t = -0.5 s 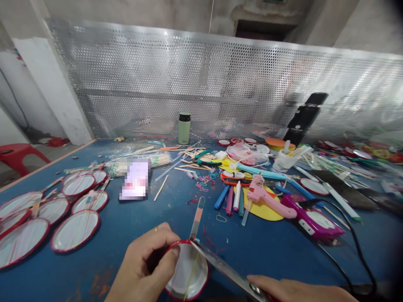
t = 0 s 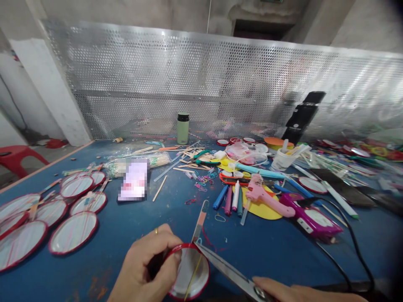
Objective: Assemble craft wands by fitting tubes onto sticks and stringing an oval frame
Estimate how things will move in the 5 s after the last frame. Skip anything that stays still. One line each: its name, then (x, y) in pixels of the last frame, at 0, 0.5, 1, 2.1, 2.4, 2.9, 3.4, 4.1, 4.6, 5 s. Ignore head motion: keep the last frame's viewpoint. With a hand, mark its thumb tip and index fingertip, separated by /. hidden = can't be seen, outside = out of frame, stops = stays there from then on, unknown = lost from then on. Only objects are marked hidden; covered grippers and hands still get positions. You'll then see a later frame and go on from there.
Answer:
small red-rimmed oval frame with stick handle: (188, 271) (160, 240) (157, 241) (144, 247) (146, 245) (153, 247) (180, 250) (186, 191) (177, 202) (178, 202)
scissors with red and yellow handles: hidden (264, 230) (196, 184) (166, 218) stops
light blue elastic scrap: hidden (211, 253) (211, 253) (199, 244) hidden hidden hidden hidden hidden hidden
left hand: (178, 248)/(183, 266) (151, 224)/(151, 224) (149, 226)/(144, 219) (130, 240)/(128, 228) (133, 242)/(133, 228) (141, 235)/(137, 227) (173, 235)/(172, 238) (185, 183)/(186, 187) (176, 194)/(177, 197) (177, 197)/(178, 199)

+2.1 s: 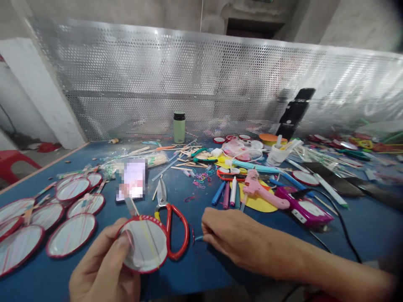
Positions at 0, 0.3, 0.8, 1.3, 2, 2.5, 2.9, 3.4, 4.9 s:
small red-rimmed oval frame with stick handle: (144, 244) (146, 242) (153, 244) (181, 245) (184, 188) (176, 199) (177, 199) (175, 197) (189, 218)
left hand: (130, 239)/(128, 227) (133, 240)/(132, 227) (141, 233)/(137, 225) (173, 231)/(172, 234) (183, 179)/(184, 184) (175, 191)/(176, 194) (176, 194)/(177, 196) (173, 192)/(173, 194) (189, 210)/(191, 201)
right hand: (206, 240)/(210, 241) (197, 244)/(192, 245) (250, 279)/(248, 282) unknown

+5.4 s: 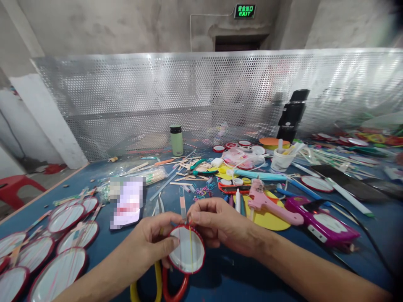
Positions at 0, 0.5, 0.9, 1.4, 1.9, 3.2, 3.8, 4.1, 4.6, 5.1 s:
small red-rimmed oval frame with stick handle: (186, 248) (187, 255) (187, 257) (182, 237) (181, 237) (183, 233) (182, 237) (184, 239) (178, 223) (175, 220)
red rubber band: (189, 223) (191, 230) (196, 237) (189, 232) (188, 237) (184, 232) (185, 237) (183, 238) (179, 227) (176, 222)
left hand: (185, 240)/(190, 227) (188, 246)/(188, 241) (188, 247)/(189, 238) (182, 231)/(185, 231) (180, 231)/(183, 236) (178, 230)/(189, 223) (176, 233)/(189, 226) (179, 237)/(187, 242) (174, 222)/(180, 215) (170, 216)/(177, 211)
right hand: (190, 216)/(194, 224) (191, 226)/(199, 230) (209, 235)/(199, 238) (189, 246)/(180, 210) (180, 258)/(180, 236) (172, 242)/(178, 232) (172, 235)/(180, 230) (173, 240)/(180, 233) (174, 235)/(179, 234) (177, 236)/(176, 240)

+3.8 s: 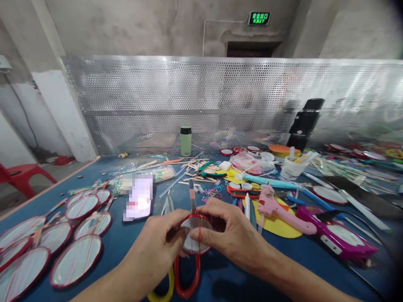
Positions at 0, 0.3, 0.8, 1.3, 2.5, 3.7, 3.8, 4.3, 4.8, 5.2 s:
small red-rimmed oval frame with stick handle: (196, 234) (198, 237) (192, 220) (189, 217) (181, 206) (184, 212) (185, 213) (184, 210) (185, 213) (187, 216)
red rubber band: (200, 234) (197, 236) (193, 224) (190, 219) (183, 207) (186, 213) (187, 214) (185, 211) (187, 214) (188, 217)
left hand: (190, 230)/(202, 225) (193, 234)/(200, 240) (189, 219)/(194, 213) (185, 213)/(191, 209) (176, 204)/(181, 202) (181, 207)/(185, 208) (182, 209)/(186, 209) (181, 205)/(179, 207) (183, 208)/(180, 213) (185, 210)/(181, 215)
right hand: (188, 231)/(193, 228) (188, 237)/(194, 231) (189, 232)/(192, 232) (192, 233)/(189, 237) (197, 242)/(192, 251) (199, 238)/(194, 240) (200, 233)/(197, 231) (229, 173)/(225, 174) (212, 195)/(212, 200) (215, 195)/(215, 198)

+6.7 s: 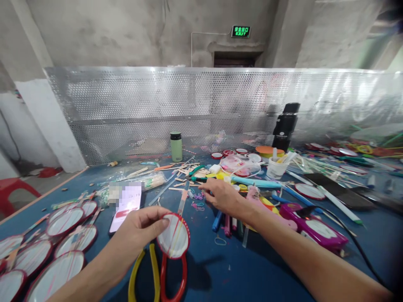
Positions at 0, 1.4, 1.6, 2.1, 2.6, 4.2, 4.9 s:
right hand: (206, 192)/(199, 192) (208, 196)/(200, 193) (208, 194)/(201, 193) (202, 199)/(204, 203) (204, 198)/(202, 199) (195, 186)/(193, 186) (203, 183)/(198, 182)

